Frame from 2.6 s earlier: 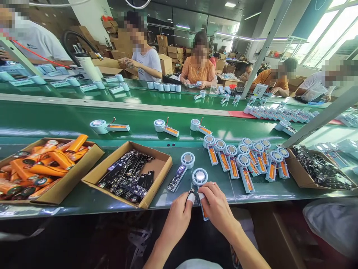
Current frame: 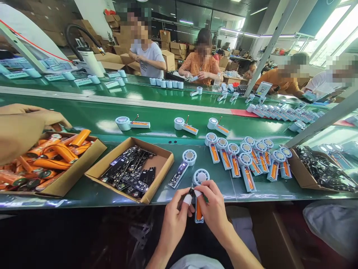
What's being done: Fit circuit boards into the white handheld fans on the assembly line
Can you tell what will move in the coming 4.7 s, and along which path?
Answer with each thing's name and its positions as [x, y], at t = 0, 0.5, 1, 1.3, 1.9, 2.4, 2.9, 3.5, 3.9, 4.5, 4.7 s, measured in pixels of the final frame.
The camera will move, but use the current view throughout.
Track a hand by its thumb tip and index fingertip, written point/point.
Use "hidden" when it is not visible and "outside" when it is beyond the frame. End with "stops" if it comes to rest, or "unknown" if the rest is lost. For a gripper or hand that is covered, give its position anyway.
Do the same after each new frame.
white handheld fan with orange battery: [200, 194] [199, 194] [200, 192] [199, 191] [199, 193] [198, 192] [198, 192] [199, 190] [200, 196] [197, 187] [198, 191]
narrow black circuit board: [189, 196] [189, 195] [186, 193] [184, 196] [184, 199] [184, 200] [182, 200] [206, 204] [221, 212] [207, 217] [212, 213]
left hand: [190, 197]/[192, 191] [188, 195]/[192, 190] [188, 193]/[194, 190] [186, 196]/[190, 185] [183, 200]/[186, 187] [187, 199]/[192, 191] [186, 195]/[196, 188] [192, 198]/[197, 189] [204, 194]/[205, 190] [197, 190]/[198, 184] [193, 189]/[201, 186]
right hand: [201, 190]/[192, 190] [200, 189]/[193, 191] [198, 188]/[192, 187] [211, 194]/[206, 187] [196, 187]/[193, 184] [200, 192]/[191, 192] [198, 189]/[189, 189] [204, 189]/[202, 188] [210, 198]/[210, 195] [196, 225]/[210, 228] [200, 198]/[208, 219]

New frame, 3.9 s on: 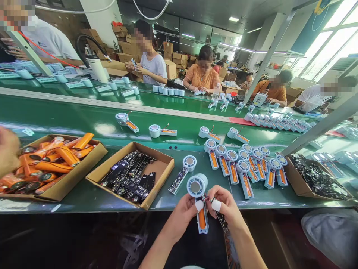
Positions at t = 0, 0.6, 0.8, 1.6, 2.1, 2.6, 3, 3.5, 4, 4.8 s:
white handheld fan with orange battery: [200, 202] [197, 192] [199, 197] [196, 197] [199, 195] [199, 193] [196, 195] [197, 198] [198, 197] [213, 182]
narrow black circuit board: [220, 217] [207, 222] [212, 218] [210, 207] [205, 206] [204, 204] [205, 206] [205, 209] [205, 206] [214, 189]
left hand: [204, 199]/[205, 196] [197, 196]/[198, 189] [193, 194]/[201, 191] [197, 192]/[200, 195] [196, 193]/[199, 188] [194, 190]/[196, 185] [197, 190]/[198, 185] [200, 193]/[201, 191] [198, 189]/[201, 190] [200, 190]/[203, 187]
right hand: [210, 202]/[210, 200] [197, 230]/[209, 233] [201, 202]/[208, 224] [212, 210]/[209, 196] [209, 213]/[208, 190] [207, 211]/[204, 186] [211, 220]/[210, 196] [215, 220]/[208, 198] [213, 216]/[207, 194] [213, 201]/[217, 180]

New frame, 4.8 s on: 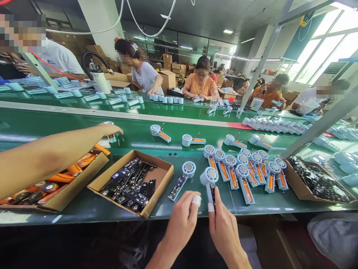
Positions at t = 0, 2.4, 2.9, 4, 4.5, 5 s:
white handheld fan with orange battery: [211, 187] [234, 133] stops
white handheld fan with orange battery: [160, 133] [159, 127] [189, 179] [195, 186] stops
white handheld fan with orange battery: [193, 140] [172, 131] [202, 172] [206, 175] stops
narrow black circuit board: hidden hidden hidden [176, 198] [168, 209] [178, 200]
left hand: [198, 196]/[202, 192] [181, 180]/[185, 185] [140, 170]/[150, 173] [183, 198]/[182, 189] [179, 205]/[179, 211] [182, 200]/[186, 201]
right hand: [213, 207]/[215, 185] [163, 134]/[166, 131] [193, 186]/[196, 180] [198, 191]/[191, 192] [196, 192]/[188, 193] [195, 196]/[187, 197]

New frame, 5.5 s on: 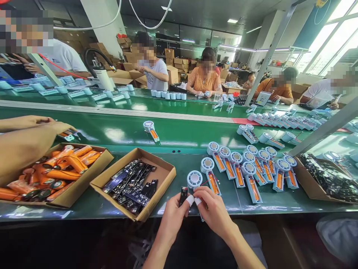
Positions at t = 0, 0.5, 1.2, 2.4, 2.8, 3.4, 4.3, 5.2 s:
white handheld fan with orange battery: [198, 192] [198, 195] [197, 197] [195, 200] stops
narrow black circuit board: [183, 197] [180, 197] [185, 203] [181, 202] [180, 203] [184, 201] [183, 204] [178, 204]
left hand: [194, 197]/[192, 203] [189, 196]/[189, 200] [188, 201]/[190, 213] [181, 204]/[184, 194] [179, 206]/[181, 200] [185, 204]/[189, 207] [182, 208]/[190, 198] [179, 206]/[183, 190]
right hand: [202, 199]/[192, 196] [195, 199]/[188, 200] [197, 200]/[190, 202] [206, 194]/[198, 193] [189, 196]/[186, 198] [193, 204]/[185, 206] [195, 198]/[190, 203] [204, 209]/[196, 201]

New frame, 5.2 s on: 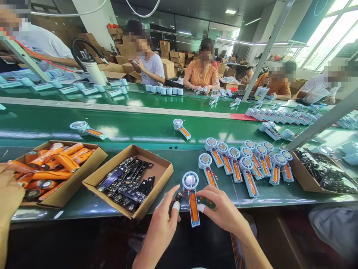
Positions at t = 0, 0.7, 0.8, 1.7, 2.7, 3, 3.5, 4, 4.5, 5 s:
white handheld fan with orange battery: [192, 197] [193, 198] [194, 198] [193, 198] [193, 201] [188, 202] [185, 198] [186, 200] [186, 197] [186, 188]
narrow black circuit board: [176, 200] [176, 204] [177, 205] [175, 205] [202, 222] [210, 208] [206, 200] [197, 211] [195, 208] [195, 200]
left hand: [177, 202]/[181, 187] [176, 205]/[179, 191] [178, 205]/[183, 194] [179, 205]/[188, 195] [198, 206]/[200, 198] [189, 199]/[192, 193] [186, 194]/[184, 189] [182, 196]/[188, 193] [188, 196]/[189, 190] [186, 196]/[182, 182]
right hand: [203, 204]/[194, 197] [190, 195]/[184, 197] [191, 196]/[183, 197] [191, 194]/[183, 193] [190, 215]/[189, 211] [202, 194]/[201, 189] [204, 194]/[200, 198] [191, 200]/[200, 223] [192, 206]/[191, 207] [195, 203]/[193, 185]

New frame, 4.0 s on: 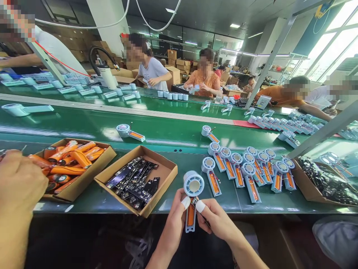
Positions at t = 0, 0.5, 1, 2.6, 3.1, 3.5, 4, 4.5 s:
white handheld fan with orange battery: [192, 200] [191, 197] [191, 189] [187, 175] stops
white handheld fan with orange battery: [212, 175] [212, 175] [212, 175] [214, 176] [216, 188] [207, 198] stops
narrow black circuit board: [201, 211] [200, 208] [199, 202] [181, 180] stops
narrow black circuit board: hidden hidden hidden hidden [198, 203] [189, 202] [193, 203] [194, 199]
left hand: [188, 196]/[193, 194] [193, 196]/[193, 192] [190, 197]/[187, 184] [164, 161]/[157, 161] [199, 204]/[204, 199] [194, 200]/[195, 194] [199, 199]/[202, 201] [202, 196]/[201, 205]
right hand: [196, 200]/[204, 224] [197, 206]/[195, 208] [199, 205]/[197, 187] [220, 180]/[215, 177] [217, 184]/[213, 185] [206, 201]/[198, 202] [209, 198]/[201, 193] [207, 200]/[199, 199]

